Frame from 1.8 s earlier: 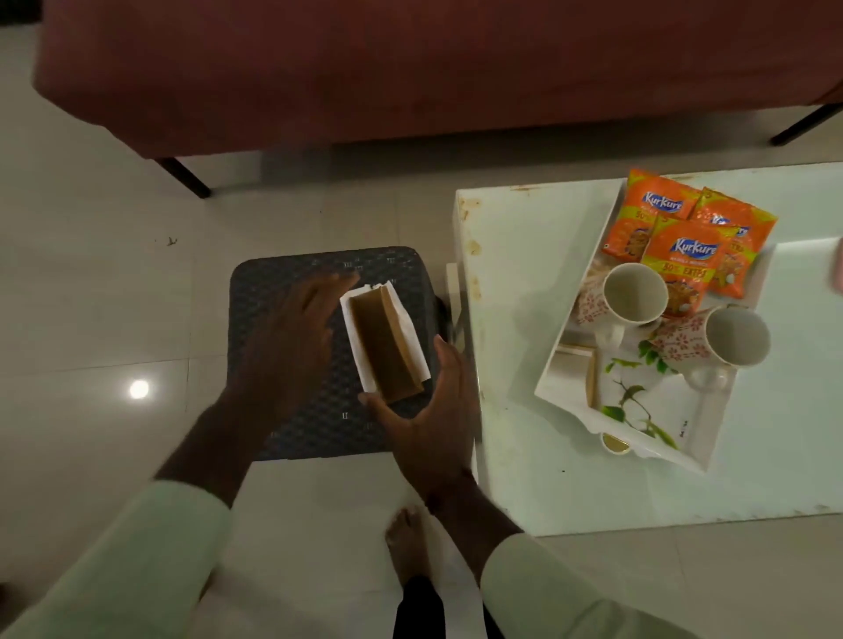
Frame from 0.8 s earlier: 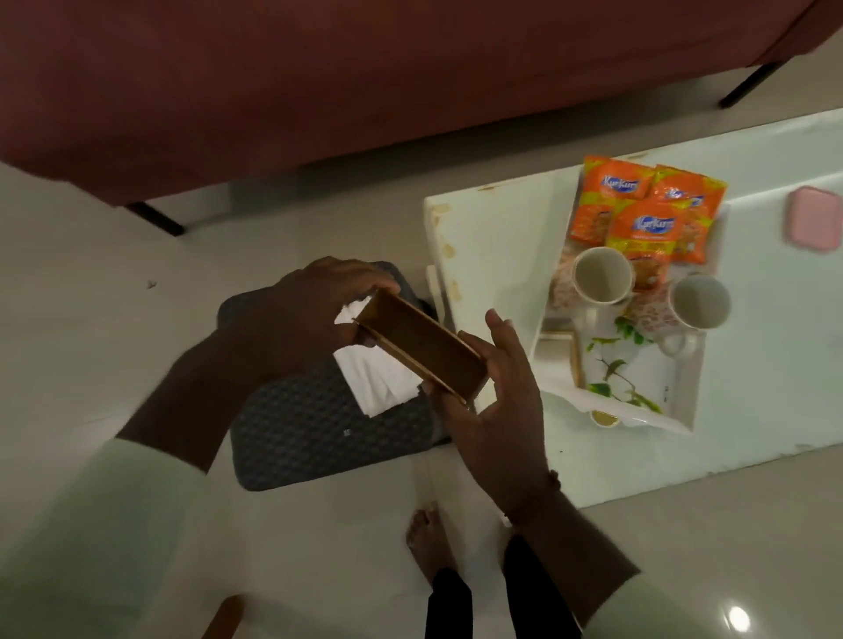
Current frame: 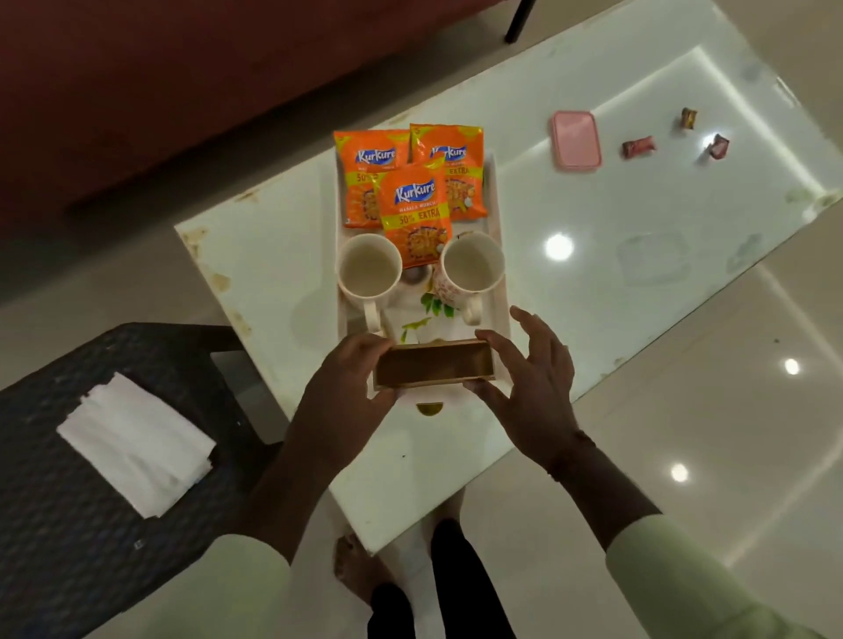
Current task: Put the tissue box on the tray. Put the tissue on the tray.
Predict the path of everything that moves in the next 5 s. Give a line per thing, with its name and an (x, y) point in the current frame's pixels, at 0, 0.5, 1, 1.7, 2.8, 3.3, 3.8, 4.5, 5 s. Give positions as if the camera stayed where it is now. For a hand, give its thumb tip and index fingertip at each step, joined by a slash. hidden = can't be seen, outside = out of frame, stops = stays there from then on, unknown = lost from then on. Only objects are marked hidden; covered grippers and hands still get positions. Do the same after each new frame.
stack of white tissues: (137, 443) (137, 443) (137, 443) (137, 443) (297, 436) (438, 386) (460, 366) (438, 395) (431, 362)
left hand: (404, 390)/(393, 342) (397, 382)/(386, 337) (345, 380)/(332, 353) (76, 450)/(47, 410) (246, 445)/(236, 404) (376, 391)/(394, 374) (410, 361)/(412, 355) (377, 398)/(399, 387) (366, 347)/(374, 355)
right hand: (468, 381)/(482, 333) (465, 378)/(472, 338) (458, 390)/(484, 340) (153, 480)/(189, 407) (354, 430)/(360, 375) (505, 399)/(491, 387) (504, 363)/(512, 345) (493, 373)/(481, 375) (481, 347)/(480, 347)

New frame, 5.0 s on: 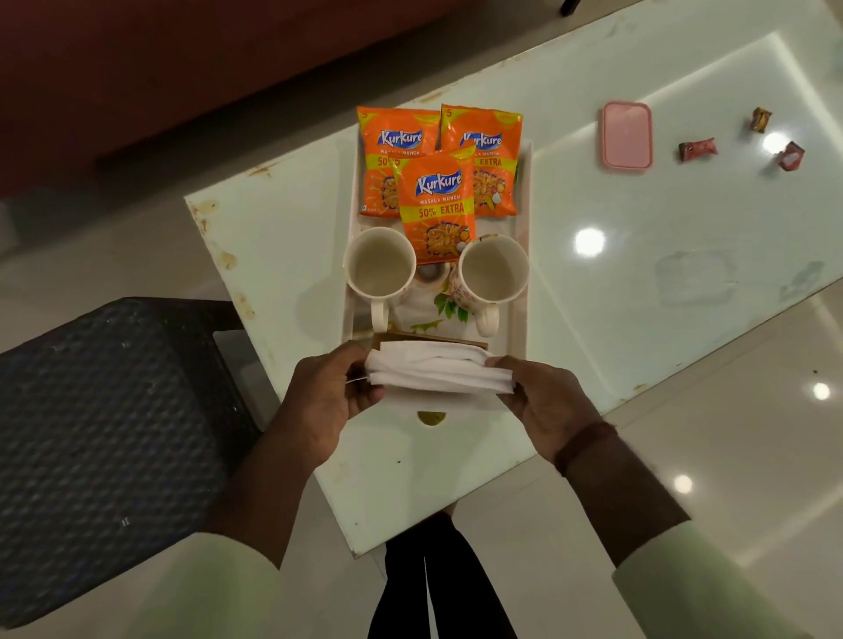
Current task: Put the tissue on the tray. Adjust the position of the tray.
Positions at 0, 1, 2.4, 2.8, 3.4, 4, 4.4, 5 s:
wooden tissue holder: (432, 340) (432, 340) (432, 340) (432, 340) (432, 340) (392, 311) (361, 248) (348, 249)
stack of white tissues: (436, 370) (432, 366) (424, 369) (424, 369) (424, 369) (380, 323) (348, 256) (342, 253)
white serving tray: (436, 274) (436, 274) (436, 274) (436, 274) (438, 272) (451, 240) (446, 206) (433, 214)
left hand: (367, 350)/(375, 359) (362, 343)/(372, 353) (436, 436)/(418, 429) (445, 430)/(431, 418) (439, 426)/(430, 415) (358, 380)/(364, 366) (308, 294)/(322, 284) (290, 276)/(302, 279)
right hand: (491, 362)/(490, 361) (498, 356)/(485, 349) (491, 75)/(479, 79) (462, 106)/(462, 119) (446, 120)/(449, 140) (537, 113)/(523, 137) (575, 126)/(552, 146) (565, 145)/(545, 165)

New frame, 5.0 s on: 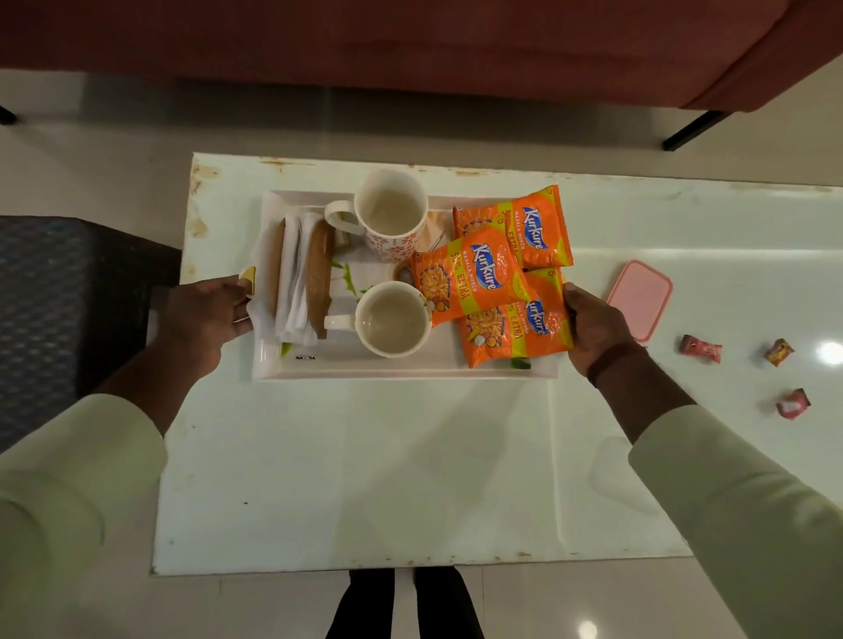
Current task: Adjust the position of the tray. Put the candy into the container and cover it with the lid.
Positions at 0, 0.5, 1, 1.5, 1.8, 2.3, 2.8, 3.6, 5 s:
pink container lid: (639, 300) (639, 300) (639, 300) (639, 300) (639, 300) (639, 300) (639, 300) (639, 300) (717, 317)
clear plastic container: (616, 472) (616, 472) (616, 472) (616, 472) (616, 472) (616, 472) (621, 431) (611, 415) (620, 423)
long red wrapped candy: (701, 349) (701, 349) (701, 349) (701, 349) (701, 349) (701, 349) (701, 349) (730, 397) (646, 430)
gold wrapped candy: (778, 352) (778, 352) (778, 352) (778, 352) (778, 352) (778, 352) (734, 315) hidden (669, 431)
small red wrapped candy: (793, 403) (793, 403) (793, 403) (793, 403) (793, 403) (774, 404) hidden hidden (693, 424)
left hand: (235, 276)/(254, 280) (253, 290)/(231, 254) (507, 436)/(482, 340) (687, 517)/(656, 423) (734, 545)/(686, 446) (667, 513)/(675, 429) (680, 470)/(656, 404) (690, 449)/(650, 381) (702, 466)/(642, 388)
right hand: (566, 281)/(543, 289) (587, 312)/(612, 290) (645, 442)/(731, 369) (796, 487)/outside (807, 473)/outside (744, 400)/(824, 369) (680, 355)/(725, 304) (717, 394)/(712, 384) (765, 339)/(738, 318)

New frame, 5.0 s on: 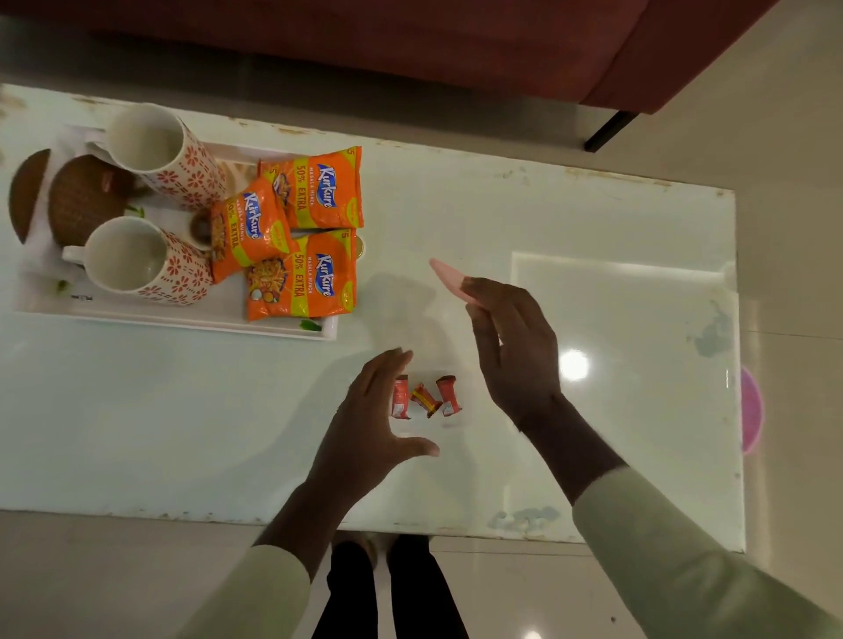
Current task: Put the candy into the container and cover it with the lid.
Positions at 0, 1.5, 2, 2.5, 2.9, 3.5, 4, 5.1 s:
pink container lid: (454, 281) (431, 400) (431, 399) (431, 399) (429, 398) (414, 338) (404, 307) (400, 309)
clear plastic container: (428, 399) (431, 410) (431, 409) (431, 408) (430, 409) (412, 349) (401, 317) (396, 320)
left hand: (447, 437)/(408, 355) (389, 402)/(387, 395) (386, 379)/(382, 371) (388, 378)/(382, 370) (396, 421)/(390, 418) (425, 388)/(423, 394) (423, 343)/(423, 358) (375, 335)/(375, 340)
right hand: (483, 302)/(477, 284) (472, 385)/(476, 376) (465, 373)/(462, 372) (467, 374)/(471, 368) (466, 411)/(464, 419) (444, 303)/(437, 311) (429, 270)/(421, 272) (426, 312)/(423, 322)

